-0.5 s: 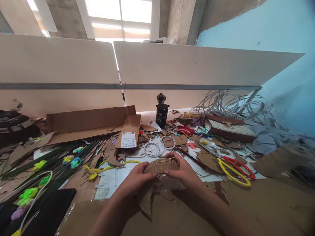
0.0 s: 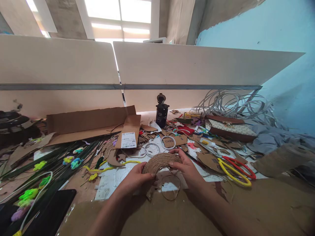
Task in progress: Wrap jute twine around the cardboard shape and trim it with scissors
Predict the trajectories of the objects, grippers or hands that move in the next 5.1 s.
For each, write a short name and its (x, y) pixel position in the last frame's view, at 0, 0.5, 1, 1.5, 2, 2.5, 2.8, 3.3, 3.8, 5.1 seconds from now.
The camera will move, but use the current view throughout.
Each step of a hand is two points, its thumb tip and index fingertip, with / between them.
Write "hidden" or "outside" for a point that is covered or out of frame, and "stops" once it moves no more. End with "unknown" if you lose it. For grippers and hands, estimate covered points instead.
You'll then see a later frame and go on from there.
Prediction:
twine-covered cardboard crescent: (157, 164) (143, 145) (142, 145) (144, 145) (145, 144) (147, 145) (152, 149) (155, 153) (154, 155) (158, 161)
strand of jute twine: (170, 187) (164, 180) (162, 176) (162, 174) (162, 165) (180, 159) (174, 155) (162, 165) (159, 169) (161, 171)
left hand: (160, 175)/(158, 169) (143, 158)/(140, 157) (142, 156)/(139, 156) (142, 156)/(140, 155) (141, 157)/(140, 154) (142, 156)/(140, 155) (149, 160)/(146, 158) (152, 164)/(151, 160) (153, 166)/(152, 162) (164, 171)/(160, 167)
right hand: (169, 162)/(170, 153) (162, 178)/(162, 180) (170, 175)/(168, 170) (172, 171)/(168, 170) (178, 150)/(176, 148) (188, 149)/(185, 147) (168, 159)/(166, 156) (163, 165)/(163, 163) (160, 172)/(161, 172) (165, 169)/(163, 173)

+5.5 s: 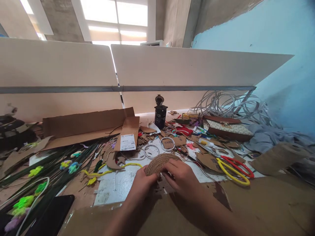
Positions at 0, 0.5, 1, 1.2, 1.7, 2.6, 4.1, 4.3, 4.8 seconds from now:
left hand: (163, 176)/(160, 172) (159, 178)/(159, 174) (161, 177)/(160, 172) (160, 178)/(160, 173) (160, 178)/(159, 171) (163, 175)/(159, 172) (163, 176)/(159, 171) (163, 176)/(160, 171) (159, 174)/(155, 167)
right hand: (165, 173)/(162, 176) (167, 168)/(165, 170) (167, 168)/(166, 170) (167, 167)/(167, 170) (167, 166)/(168, 154) (167, 173)/(164, 159) (165, 174)/(162, 159) (165, 175)/(161, 160) (166, 170)/(164, 156)

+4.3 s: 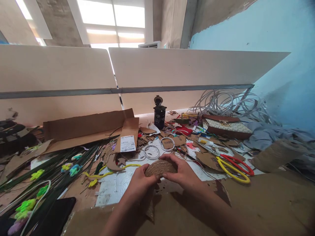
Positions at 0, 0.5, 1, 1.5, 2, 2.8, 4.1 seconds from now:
twine-covered cardboard crescent: (157, 168) (154, 167) (154, 168) (155, 169) (154, 170) (154, 174) (149, 189)
left hand: (163, 176)/(160, 171) (159, 174)/(155, 167) (160, 175)/(157, 166) (162, 177)/(159, 169) (161, 177)/(157, 171) (163, 179)/(159, 171) (158, 174)/(154, 164)
right hand: (165, 175)/(161, 160) (166, 170)/(164, 156) (164, 174)/(163, 150) (164, 173)/(162, 158) (165, 174)/(161, 160) (164, 176)/(159, 162) (162, 172)/(163, 165)

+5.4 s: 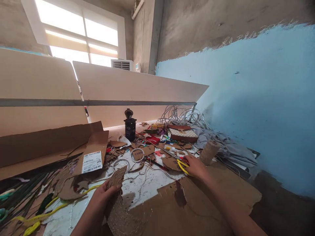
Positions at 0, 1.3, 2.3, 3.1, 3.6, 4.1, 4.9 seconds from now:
twine-covered cardboard crescent: (115, 200) (118, 214) (117, 217) (117, 218) (117, 218) (116, 216) (115, 214)
red and yellow handled scissors: (181, 163) (178, 173) (151, 194) (151, 192) (150, 194) (150, 194) (157, 186)
left hand: (126, 185)/(123, 186) (123, 186)/(121, 184) (122, 189)/(125, 182) (123, 191)/(124, 186) (123, 193)/(124, 185) unknown
right hand: (187, 166)/(184, 161) (179, 184)/(172, 172) (157, 201)/(151, 187) (158, 194)/(150, 186) (153, 199)/(150, 189) (153, 200)/(149, 189) (159, 190)/(156, 179)

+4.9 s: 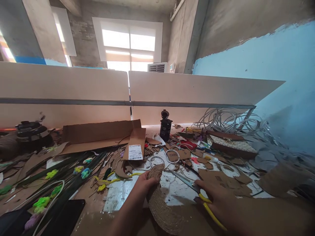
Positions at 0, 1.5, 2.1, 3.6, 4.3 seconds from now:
twine-covered cardboard crescent: (157, 200) (161, 192) (164, 192) (139, 157) (147, 160)
red and yellow handled scissors: (198, 191) (203, 186) stops
left hand: (161, 180)/(160, 175) (167, 179)/(161, 172) (169, 184)/(165, 174) (142, 165)/(138, 163) (147, 169)/(145, 167)
right hand: (197, 197)/(193, 184) (163, 177)/(164, 181) (168, 170)/(167, 170) (179, 164)/(175, 164) (161, 178)/(159, 179)

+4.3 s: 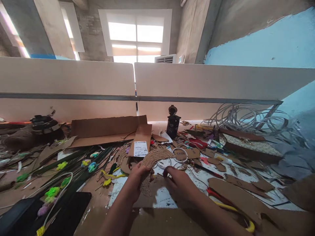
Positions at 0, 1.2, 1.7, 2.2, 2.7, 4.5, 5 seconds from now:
twine-covered cardboard crescent: (153, 158) (162, 166) stops
right hand: (168, 177)/(165, 178) (170, 177)/(165, 178) (170, 177)/(164, 179) (170, 175)/(167, 179) (170, 174)/(168, 179) (171, 176)/(170, 177) (173, 172)/(173, 174)

